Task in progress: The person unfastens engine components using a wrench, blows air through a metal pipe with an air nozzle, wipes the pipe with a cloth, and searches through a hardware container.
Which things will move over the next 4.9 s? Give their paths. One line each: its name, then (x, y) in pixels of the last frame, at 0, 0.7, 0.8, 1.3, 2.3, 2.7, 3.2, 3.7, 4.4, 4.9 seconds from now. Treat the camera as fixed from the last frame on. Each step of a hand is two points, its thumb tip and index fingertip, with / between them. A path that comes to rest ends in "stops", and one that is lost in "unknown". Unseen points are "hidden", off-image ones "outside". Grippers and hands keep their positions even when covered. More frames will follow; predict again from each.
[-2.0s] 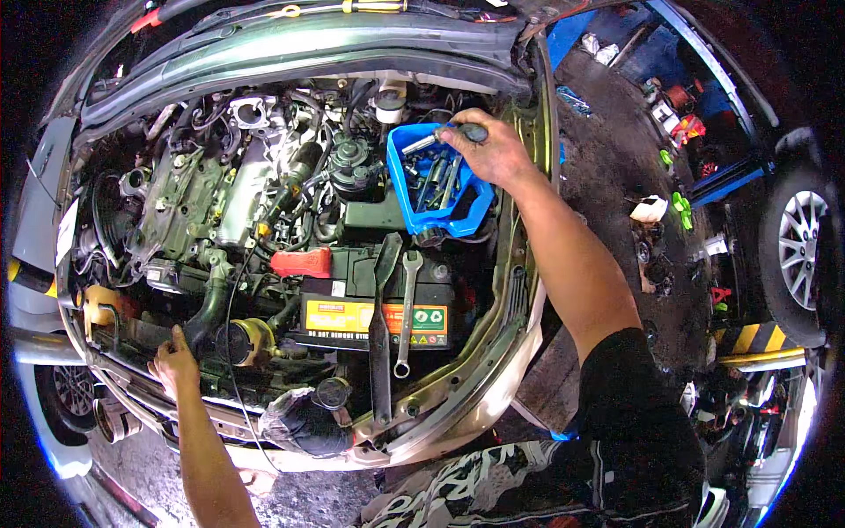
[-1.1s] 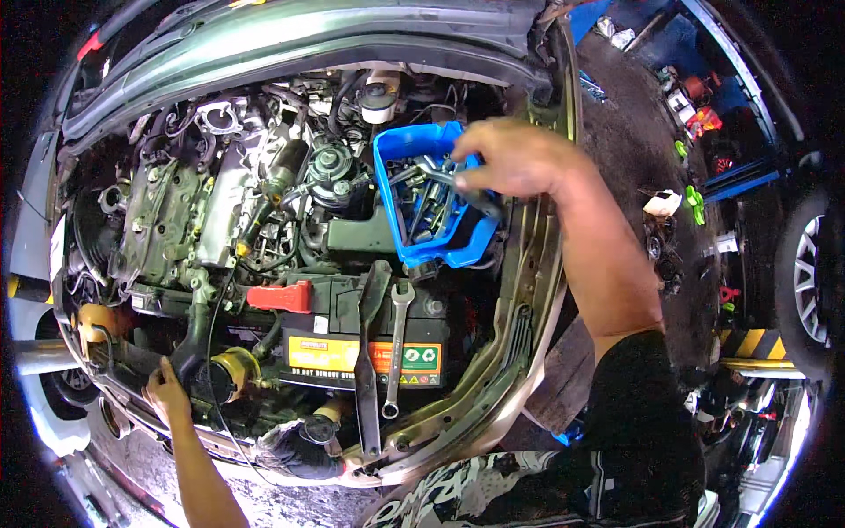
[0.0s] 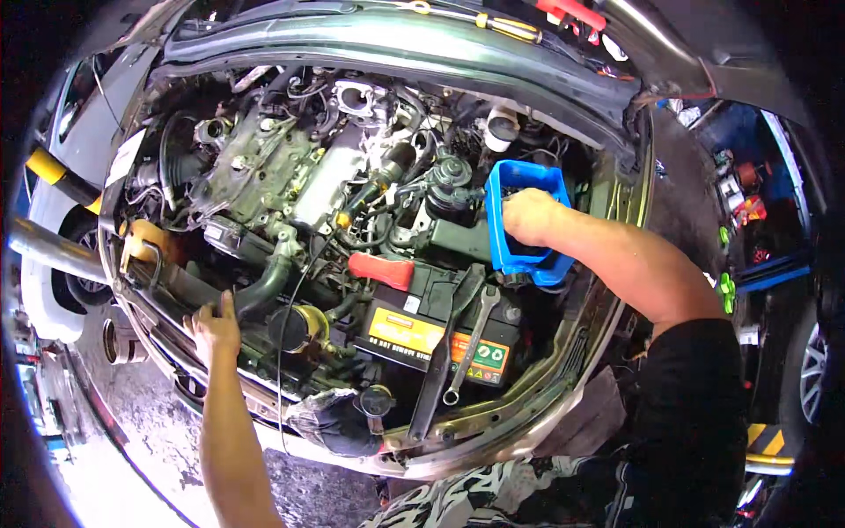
ratchet wrench with black handle: hidden hidden hidden hidden (567, 198) (548, 223) (532, 222) hidden hidden hidden
long steel socket: hidden hidden hidden (518, 170) (538, 182) (547, 187) (452, 106) hidden hidden hidden
right hand: (518, 227)/(517, 227) (524, 220)/(521, 219) (522, 220)/(516, 217) (538, 216)/(526, 208) (585, 200)/(550, 184) (574, 235)/(557, 208) (466, 134)/(464, 125) (438, 113)/(438, 115) (434, 89)/(430, 73) (416, 71)/(415, 53)

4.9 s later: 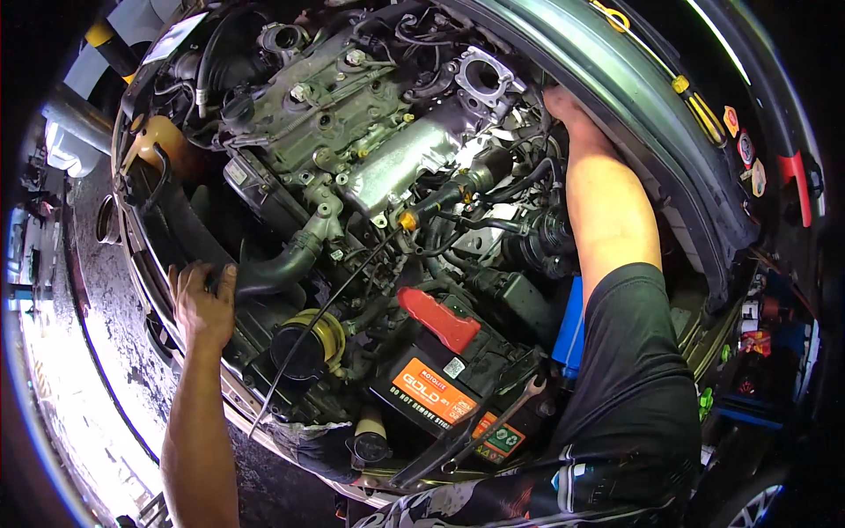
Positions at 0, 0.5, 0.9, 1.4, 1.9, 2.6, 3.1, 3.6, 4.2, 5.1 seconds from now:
right hand: (554, 78)/(561, 57) (553, 80)/(556, 55) (556, 78)/(561, 64) (540, 93)/(546, 92) (540, 87)/(555, 77) (540, 73)/(557, 62) (540, 78)/(552, 71) (548, 84)/(559, 80) (553, 92)/(555, 89) (545, 87)/(550, 87)

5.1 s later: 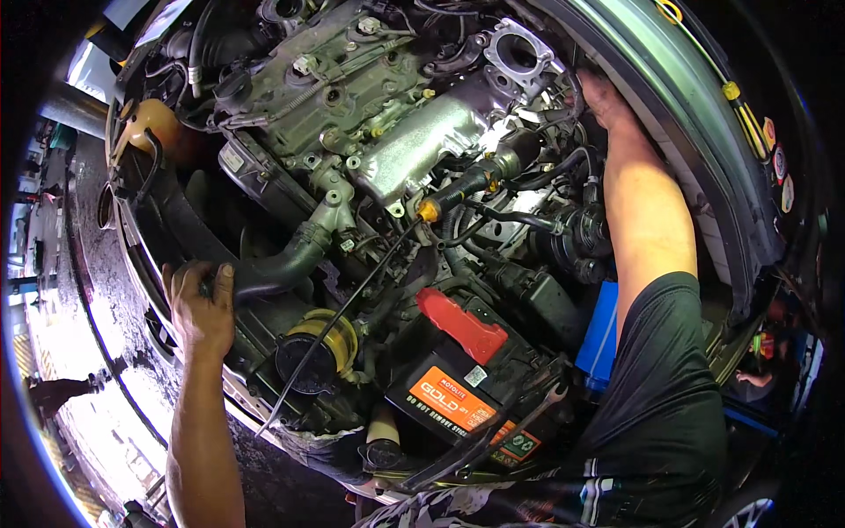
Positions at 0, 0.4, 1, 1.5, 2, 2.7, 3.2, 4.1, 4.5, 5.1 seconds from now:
left hand: (226, 269)/(206, 269) (226, 268)/(206, 268) (226, 268)/(204, 268) (227, 267)/(204, 267) (232, 268)/(205, 266) (229, 270)/(207, 264) (231, 272)/(204, 266) (240, 276)/(213, 265) stops
right hand: (575, 68)/(578, 69) (567, 79)/(565, 81) (567, 79)/(566, 87) (574, 74)/(566, 77) (580, 75)/(568, 79) (578, 77)/(574, 76) (584, 71)/(578, 72) (588, 88)/(584, 79) (609, 104)/(602, 80) (597, 103)/(599, 84)

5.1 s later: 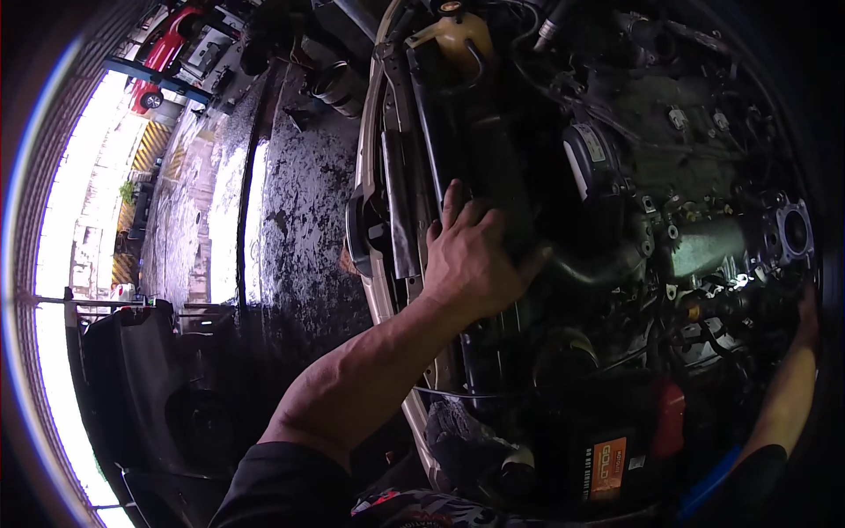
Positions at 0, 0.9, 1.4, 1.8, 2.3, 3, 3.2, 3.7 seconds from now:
left hand: (540, 249)/(508, 213) (519, 240)/(499, 209) (521, 242)/(497, 212) (523, 242)/(498, 211) (522, 238)/(498, 211) (510, 234)/(489, 209) (515, 237)/(492, 208) (519, 239)/(491, 210)
right hand: (800, 288)/(808, 272) (799, 271)/(798, 263) (804, 265)/(804, 258) (799, 265)/(800, 252) (801, 260)/(805, 248) (798, 256)/(800, 251) (806, 248)/(805, 249) (802, 255)/(801, 252)

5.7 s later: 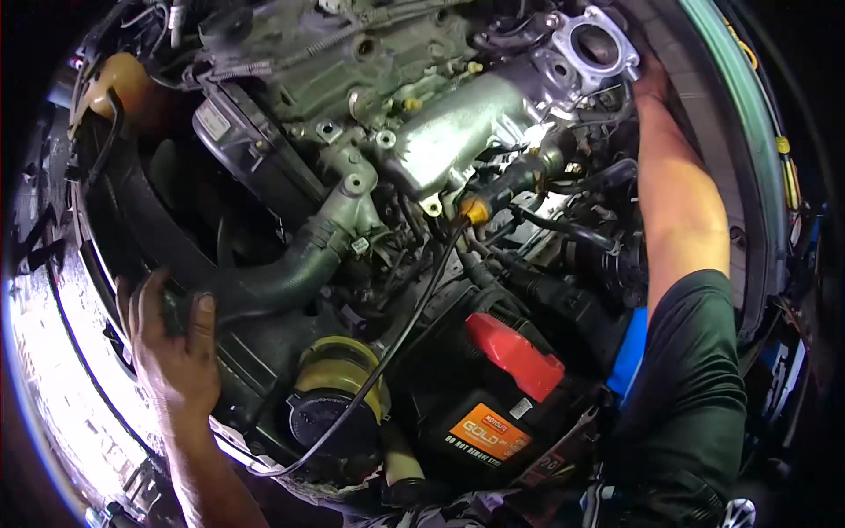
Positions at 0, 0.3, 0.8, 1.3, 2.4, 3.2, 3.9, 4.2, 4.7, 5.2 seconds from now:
ratchet wrench with black handle: hidden hidden hidden hidden (671, 395) (712, 394) (637, 514) (652, 491) (656, 482) (648, 502)
chrome socket: hidden hidden hidden hidden hidden (706, 360) (658, 480) (669, 460) hidden hidden
left hand: (197, 293)/(156, 274) (200, 291)/(161, 275) (203, 287)/(168, 271) (213, 283)/(172, 272) (224, 260)/(188, 241) (202, 283)/(151, 221) (643, 477)/(683, 468) (661, 459)/(692, 443) (650, 334)/(646, 314) (698, 364)/(694, 332)
right hand: (627, 54)/(633, 43) (626, 58)/(636, 51) (623, 53)/(629, 52) (655, 91)/(654, 88) (723, 367)/(716, 352) (728, 389)/(720, 378) (657, 495)/(632, 495) (674, 467)/(653, 474) (673, 473)/(657, 466) (651, 500)/(644, 483)

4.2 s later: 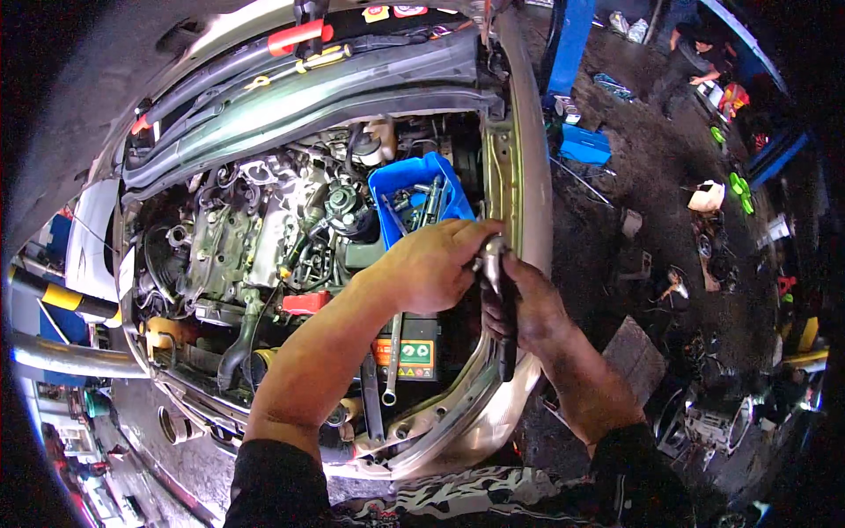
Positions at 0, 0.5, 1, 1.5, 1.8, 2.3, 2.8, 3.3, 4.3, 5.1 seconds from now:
ratchet wrench with black handle: (500, 301) (552, 287) (536, 314) (378, 331) (284, 397) (230, 301) (256, 216) (263, 194) (271, 197) (274, 198)
long steel socket: hidden hidden (427, 181) (334, 301) (262, 360) hidden hidden hidden hidden hidden
left hand: (464, 270)/(496, 224) (426, 213)/(424, 205) (426, 189)/(422, 178) (333, 317)/(342, 289) (260, 366)/(270, 348) (229, 297)/(244, 274) (238, 202)/(246, 197) (249, 186)/(255, 188) (255, 191)/(258, 193) (255, 191)/(260, 193)
right hand: (509, 258)/(488, 287) (572, 259)/(545, 273) (533, 309)/(519, 301) (378, 335)/(386, 320) (274, 370)/(296, 385) (240, 307)/(256, 309) (278, 230)/(273, 217) (278, 194)/(271, 187) (291, 200)/(294, 191) (292, 203)/(296, 195)

